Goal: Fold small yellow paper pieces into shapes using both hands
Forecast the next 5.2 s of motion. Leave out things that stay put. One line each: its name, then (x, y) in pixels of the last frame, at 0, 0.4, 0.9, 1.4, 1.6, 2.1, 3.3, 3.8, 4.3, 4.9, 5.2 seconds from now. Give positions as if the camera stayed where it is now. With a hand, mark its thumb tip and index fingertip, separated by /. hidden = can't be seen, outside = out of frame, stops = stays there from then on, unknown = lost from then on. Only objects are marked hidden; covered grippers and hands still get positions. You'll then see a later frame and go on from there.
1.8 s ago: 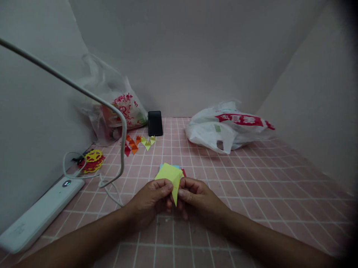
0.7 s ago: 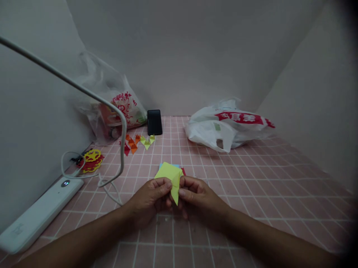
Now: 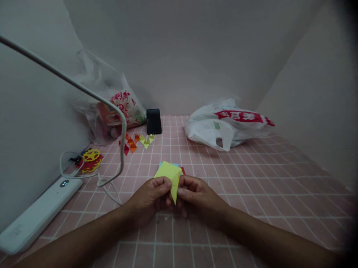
left hand: (176, 182)/(171, 194) (174, 181)/(171, 191) (175, 180)/(171, 192) (175, 181)/(172, 193) (175, 181)/(171, 193) (172, 180)/(170, 190) (175, 181)/(171, 192) (177, 182)/(175, 194) (176, 180)/(173, 192) (175, 184)/(172, 182) (174, 183)/(173, 192)

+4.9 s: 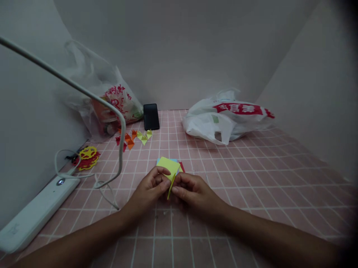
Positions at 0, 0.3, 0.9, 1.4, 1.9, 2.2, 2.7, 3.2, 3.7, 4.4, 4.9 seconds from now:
left hand: (173, 180)/(170, 178) (172, 178)/(171, 188) (173, 180)/(171, 188) (172, 181)/(170, 190) (174, 184)/(172, 191) (173, 185)/(170, 191) (173, 185)/(170, 190) (173, 186)/(170, 190) (173, 189)/(170, 191) stops

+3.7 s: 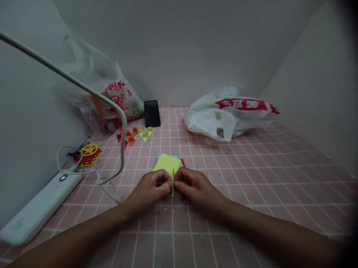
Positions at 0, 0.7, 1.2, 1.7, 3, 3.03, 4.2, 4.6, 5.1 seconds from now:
left hand: (174, 185)/(171, 187) (174, 185)/(171, 187) (174, 185)/(171, 188) (174, 188)/(170, 186) (173, 189)/(171, 185) (173, 188)/(170, 185) (171, 186)/(171, 183) (170, 187)/(171, 186) (169, 191)/(174, 197)
right hand: (175, 185)/(177, 187) (175, 185)/(177, 187) (173, 183)/(178, 186) (175, 184)/(176, 186) (176, 185)/(177, 187) (176, 185)/(177, 187) (172, 185)/(173, 182) (175, 184)/(172, 178) (182, 185)/(176, 174)

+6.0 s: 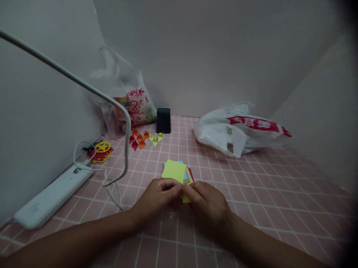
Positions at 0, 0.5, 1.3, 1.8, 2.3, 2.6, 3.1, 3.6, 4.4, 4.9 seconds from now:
folded yellow paper piece: (186, 193) (189, 197) (188, 196) (186, 193) (186, 193) (187, 191) (187, 192) (185, 183) (183, 182) (181, 188)
left hand: (187, 187)/(187, 195) (187, 194)/(188, 194) (186, 190)/(180, 195) (183, 186)/(179, 191) (183, 185)/(177, 189) (183, 188)/(180, 187) (182, 186)/(178, 188) (180, 181)/(177, 183) (184, 186)/(180, 182) (181, 183)/(181, 190)
right hand: (187, 198)/(178, 188) (191, 192)/(185, 194) (192, 193)/(189, 197) (187, 190)/(185, 194) (184, 188)/(186, 194) (186, 186)/(188, 191) (186, 186)/(186, 189) (194, 174)/(190, 179) (186, 188)/(182, 189) (184, 192)/(188, 199)

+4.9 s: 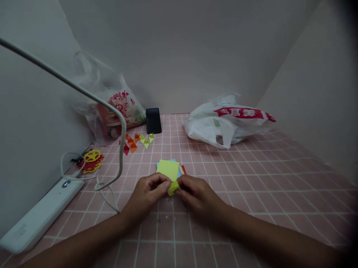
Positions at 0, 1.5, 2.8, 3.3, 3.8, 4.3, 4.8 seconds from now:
folded yellow paper piece: (173, 188) (177, 199) (170, 193) (171, 191) (175, 192) stops
left hand: (172, 183)/(173, 189) (176, 187)/(176, 191) (168, 183)/(166, 187) (168, 185)/(167, 188) (173, 189)/(172, 192) (173, 190)/(172, 194) (175, 187)/(173, 193)
right hand: (177, 191)/(181, 197) (177, 189)/(178, 194) (174, 197)/(174, 195) (176, 196)/(176, 199) (178, 190)/(180, 193) stops

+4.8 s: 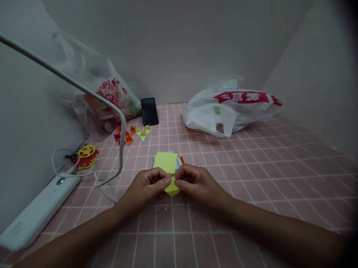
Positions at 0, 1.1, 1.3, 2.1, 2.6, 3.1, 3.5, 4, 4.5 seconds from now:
left hand: (173, 179)/(170, 185) (173, 179)/(169, 185) (173, 180)/(169, 185) (169, 177)/(166, 180) (172, 182)/(170, 184) (172, 181)/(172, 185) (171, 180)/(169, 184) (164, 174)/(164, 177) (170, 179)/(168, 183)
right hand: (176, 183)/(178, 184) (175, 185)/(177, 186) (175, 184)/(176, 186) (171, 193)/(172, 187) (174, 184)/(178, 191) (175, 183)/(178, 190) (174, 184)/(177, 190) (179, 169)/(178, 183) (171, 187)/(176, 191)

